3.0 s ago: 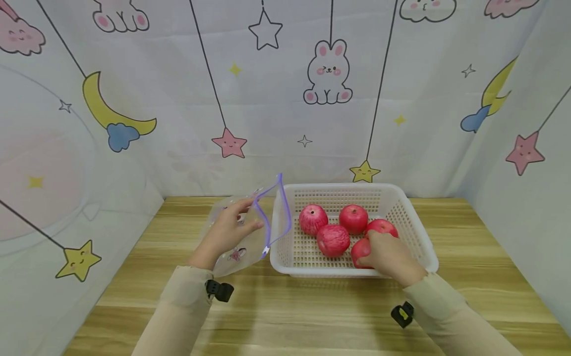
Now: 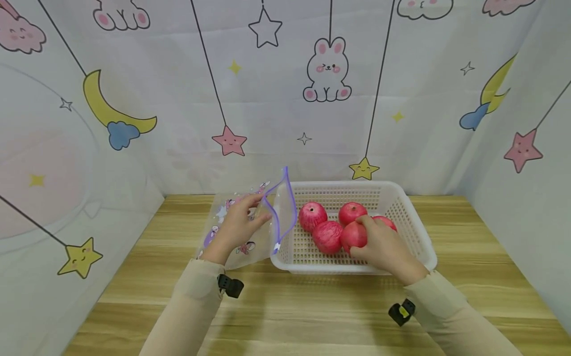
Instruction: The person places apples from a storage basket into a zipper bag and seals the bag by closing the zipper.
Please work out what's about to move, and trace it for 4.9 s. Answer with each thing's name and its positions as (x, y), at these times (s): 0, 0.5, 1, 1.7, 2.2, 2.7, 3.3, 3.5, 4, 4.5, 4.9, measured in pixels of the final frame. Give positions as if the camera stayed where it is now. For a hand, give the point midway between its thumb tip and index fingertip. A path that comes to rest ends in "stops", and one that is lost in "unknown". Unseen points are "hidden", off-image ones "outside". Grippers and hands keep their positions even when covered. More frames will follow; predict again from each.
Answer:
red apple: (355, 237) (350, 234) (344, 233) (334, 230) (321, 226) (311, 219) (298, 220) (294, 219) (289, 219) (282, 218) (280, 216)
right hand: (349, 233) (344, 230) (338, 230) (326, 226) (315, 222) (304, 219) (291, 216) (287, 217) (283, 217) (275, 217) (273, 216)

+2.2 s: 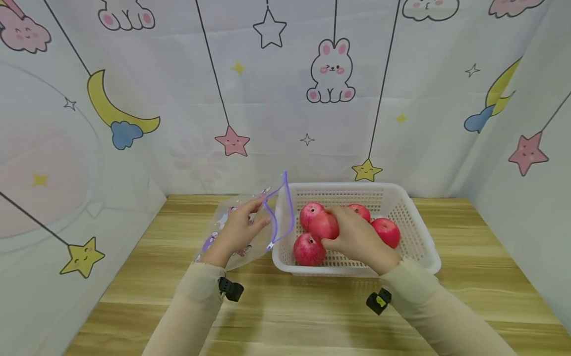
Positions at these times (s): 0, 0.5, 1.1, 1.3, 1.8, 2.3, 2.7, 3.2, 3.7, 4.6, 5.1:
red apple: (324, 227) (313, 221) (301, 221) (297, 220) (292, 220) (285, 219) (283, 217) (280, 214) (275, 211) stops
right hand: (318, 224) (306, 221) (294, 218) (290, 218) (285, 218) (278, 218) (275, 217) (273, 212) stops

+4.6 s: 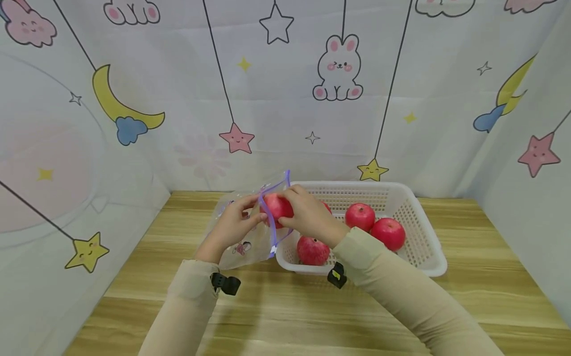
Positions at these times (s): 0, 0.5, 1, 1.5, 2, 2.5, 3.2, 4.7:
clear zipper bag with purple seal: (250, 225) (251, 224) (250, 223) (253, 225) (253, 226) (256, 224) (260, 219) (260, 218)
red apple: (277, 210) (278, 210) (273, 210) (230, 254) (226, 256) (228, 254) (232, 249) (235, 249)
left hand: (262, 205) (263, 203) (262, 203) (264, 201) (262, 200) (262, 195) (263, 187) (266, 188)
right hand: (273, 207) (277, 208) (278, 209) (283, 206) (289, 207) (293, 209) (301, 208) (306, 217)

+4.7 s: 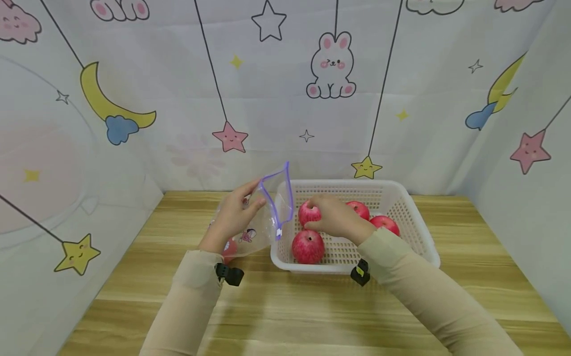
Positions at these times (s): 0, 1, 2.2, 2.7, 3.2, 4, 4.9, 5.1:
right hand: (301, 216) (303, 237) (299, 243) (299, 245) (297, 246) (299, 249) (296, 242) (296, 241)

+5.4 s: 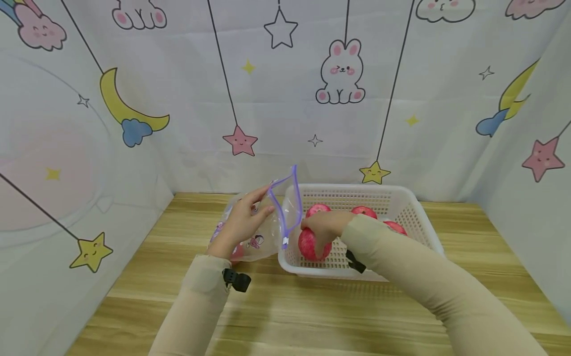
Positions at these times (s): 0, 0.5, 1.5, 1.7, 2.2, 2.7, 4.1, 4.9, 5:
streaked red apple: (314, 243) (315, 238) (314, 229) (314, 226) (315, 220) (314, 216) (301, 209) (290, 211) (289, 211)
right hand: (304, 242) (306, 236) (307, 228) (308, 227) (308, 221) (306, 215) (295, 207) (284, 210) (283, 210)

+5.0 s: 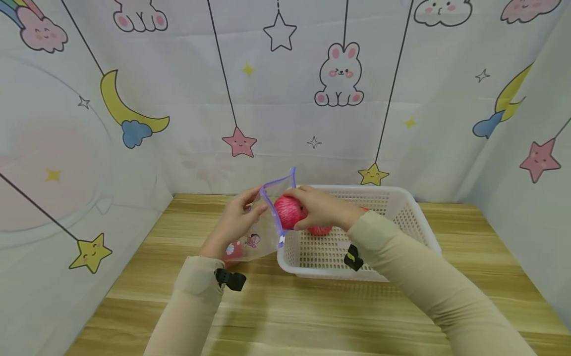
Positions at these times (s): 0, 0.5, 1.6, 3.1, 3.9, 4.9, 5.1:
streaked red apple: (288, 212) (287, 212) (279, 212) (255, 231) stops
right hand: (283, 211) (281, 211) (278, 208) (291, 206) (298, 208) (303, 209) (303, 210)

